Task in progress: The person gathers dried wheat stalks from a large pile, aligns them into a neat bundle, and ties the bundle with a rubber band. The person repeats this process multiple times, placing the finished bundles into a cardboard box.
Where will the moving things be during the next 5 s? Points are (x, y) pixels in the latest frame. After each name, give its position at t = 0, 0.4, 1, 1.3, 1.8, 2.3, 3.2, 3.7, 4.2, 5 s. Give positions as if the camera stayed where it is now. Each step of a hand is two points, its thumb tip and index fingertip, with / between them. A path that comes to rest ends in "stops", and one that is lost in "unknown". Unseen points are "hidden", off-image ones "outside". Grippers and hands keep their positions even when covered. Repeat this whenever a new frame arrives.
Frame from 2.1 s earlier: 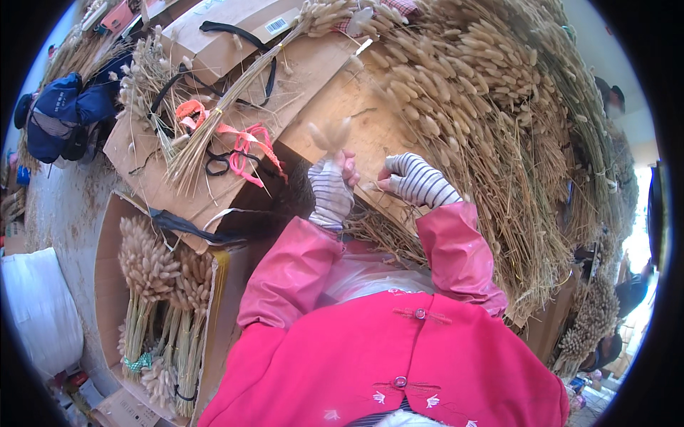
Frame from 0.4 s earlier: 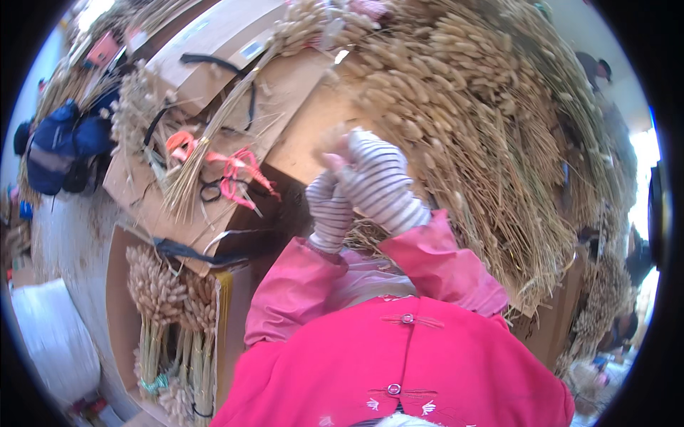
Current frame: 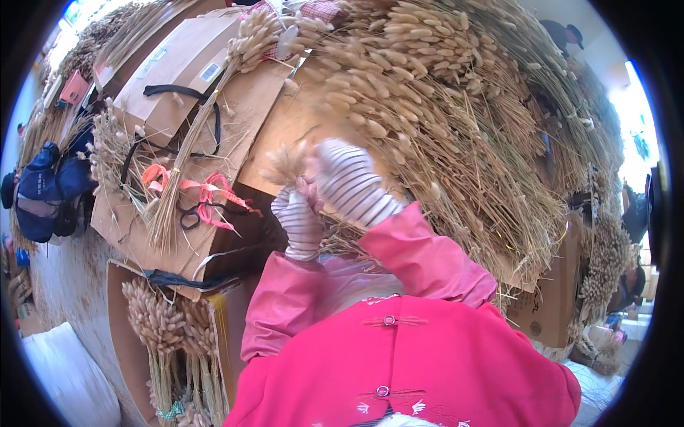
bunch of dried bunny-tail grass stalks: (293, 179) (295, 189) (296, 188) (293, 189) (291, 187) (300, 188) (308, 178) (309, 177) (302, 183) (302, 181)
left hand: (301, 182)/(310, 185) (297, 181)/(307, 182) (298, 180)/(308, 182) (297, 180)/(307, 182) (297, 179)/(306, 181) (299, 178)/(310, 179) (315, 177)/(325, 181) (318, 179)/(325, 169) (306, 176)/(316, 177) (314, 177)/(326, 182)
right hand: (315, 164)/(324, 162) (367, 165)/(376, 149) (378, 171)/(385, 163) (419, 140)/(422, 141) (417, 157)/(425, 153) (361, 198)/(365, 197) (315, 168)/(325, 162) (309, 160)/(316, 157) (326, 197)/(336, 189) (315, 149)/(311, 151)

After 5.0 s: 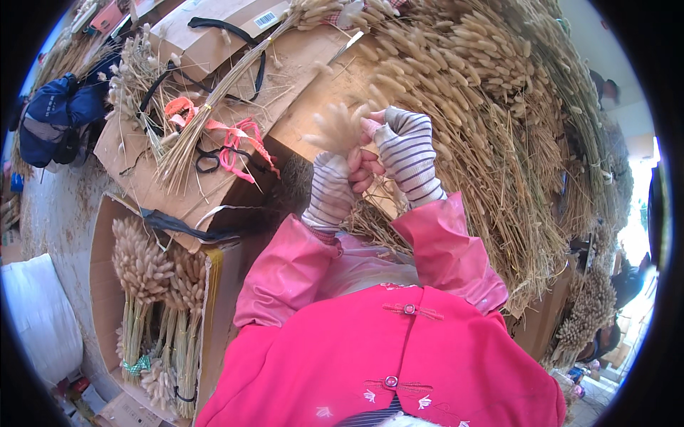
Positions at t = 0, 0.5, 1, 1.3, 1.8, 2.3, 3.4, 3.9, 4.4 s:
left hand: (359, 148)/(368, 156) (345, 145)/(353, 152) (342, 147)/(351, 154) (345, 146)/(352, 154) (355, 147)/(367, 142) (341, 143)/(347, 152) (342, 145)/(350, 155) stops
right hand: (368, 121)/(362, 122) (392, 141)/(394, 145) (377, 166)/(385, 161) (366, 148)/(366, 145) (366, 127)/(362, 121) (382, 182)/(393, 181) (393, 178)/(396, 175) (380, 176)/(388, 173) (473, 197)/(485, 195)

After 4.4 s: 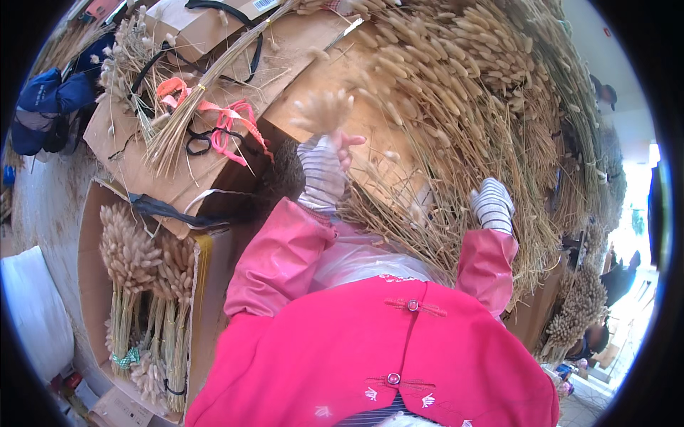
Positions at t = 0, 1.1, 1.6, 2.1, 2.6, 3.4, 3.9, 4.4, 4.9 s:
bunch of dried bunny-tail grass stalks: (328, 131) (323, 134) (325, 133) (341, 127) (348, 127) (317, 137) (326, 133) (322, 134) (330, 134)
left hand: (339, 129)/(346, 142) (327, 130)/(335, 139) (334, 128)/(339, 137) (353, 127)/(356, 133) (360, 129)/(369, 144) (322, 132)/(330, 139) (334, 132)/(339, 140) (330, 133)/(334, 137) (342, 142)/(346, 140)
right hand: (469, 188)/(480, 187) (416, 271)/(416, 259) (406, 212)/(412, 210) (350, 115)/(348, 123) (369, 102)/(370, 110) (357, 142)/(368, 145) (376, 140)/(378, 146) (372, 155)/(372, 161) (372, 154)/(374, 167)

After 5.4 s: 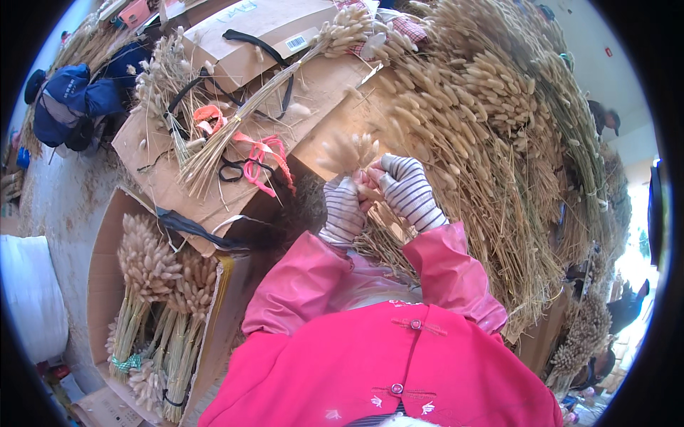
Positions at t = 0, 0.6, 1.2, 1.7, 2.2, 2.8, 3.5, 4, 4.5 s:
left hand: (358, 169)/(367, 174) (357, 173)/(365, 181) (361, 173)/(370, 181) (365, 176)/(369, 185) (371, 192)/(372, 188) (372, 175)/(375, 183) (367, 169)/(376, 180) (364, 172)/(374, 181) (353, 168)/(362, 179)
right hand: (370, 172)/(367, 176) (382, 168)/(380, 179) (371, 187)/(372, 197) (374, 185)/(380, 190) (379, 198)/(381, 192) (374, 166)/(368, 168) (372, 165)/(379, 165) (366, 178)/(374, 173) (371, 175)/(377, 172)

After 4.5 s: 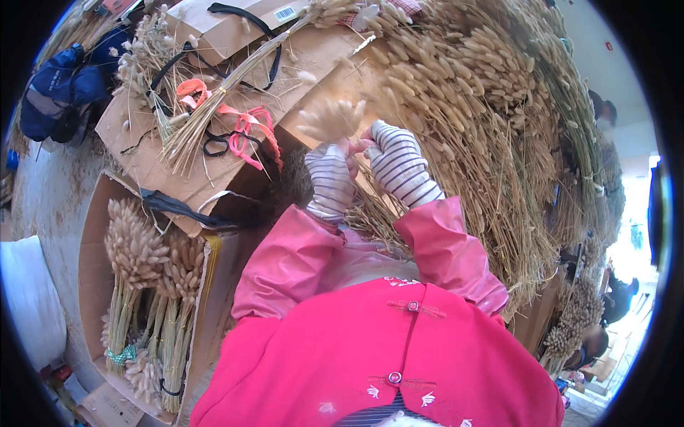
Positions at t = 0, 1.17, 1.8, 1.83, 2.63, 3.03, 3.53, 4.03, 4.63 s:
bunch of dried bunny-tail grass stalks: (339, 142) (340, 139) (341, 141) (341, 141) (354, 145) (342, 141) (331, 146) (305, 164) (336, 151)
left hand: (344, 139)/(354, 150) (345, 137)/(356, 149) (346, 138)/(357, 148) (345, 138)/(356, 148) (359, 145)/(363, 139) (349, 136)/(353, 151) (334, 144)/(340, 152) (307, 154)/(314, 162) (339, 152)/(343, 157)
right hand: (364, 146)/(369, 143) (364, 150)/(372, 152) (354, 157)/(364, 159) (354, 156)/(364, 158) (373, 132)/(377, 136) (385, 160)/(392, 168) (373, 193)/(367, 195) (385, 175)/(394, 184) (353, 165)/(356, 169)

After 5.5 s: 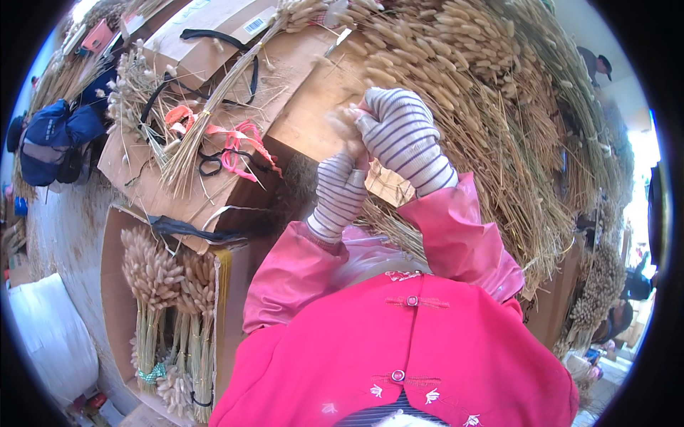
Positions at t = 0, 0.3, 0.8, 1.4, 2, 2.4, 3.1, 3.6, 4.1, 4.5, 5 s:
bunch of dried bunny-tail grass stalks: (353, 144) (348, 144) (334, 141) (326, 143) (342, 140) (334, 143) (331, 145) (341, 140) stops
left hand: (366, 157)/(363, 161) (358, 155)/(357, 165) (333, 133)/(346, 142) (329, 136)/(336, 145) (341, 134)/(352, 141) (332, 139)/(344, 146) (330, 138)/(338, 143) (335, 144)/(341, 147) (342, 147)/(343, 156) (340, 145)/(342, 159) (346, 138)/(348, 153)
right hand: (356, 114)/(369, 116) (358, 110)/(355, 109) (374, 180)/(376, 192) (404, 196)/(413, 188) (359, 191)/(367, 179) (371, 177)/(380, 178) (424, 200)/(435, 193) (381, 200)/(366, 199) (382, 206)/(363, 193) (378, 197)/(373, 195) (381, 184)/(379, 191)

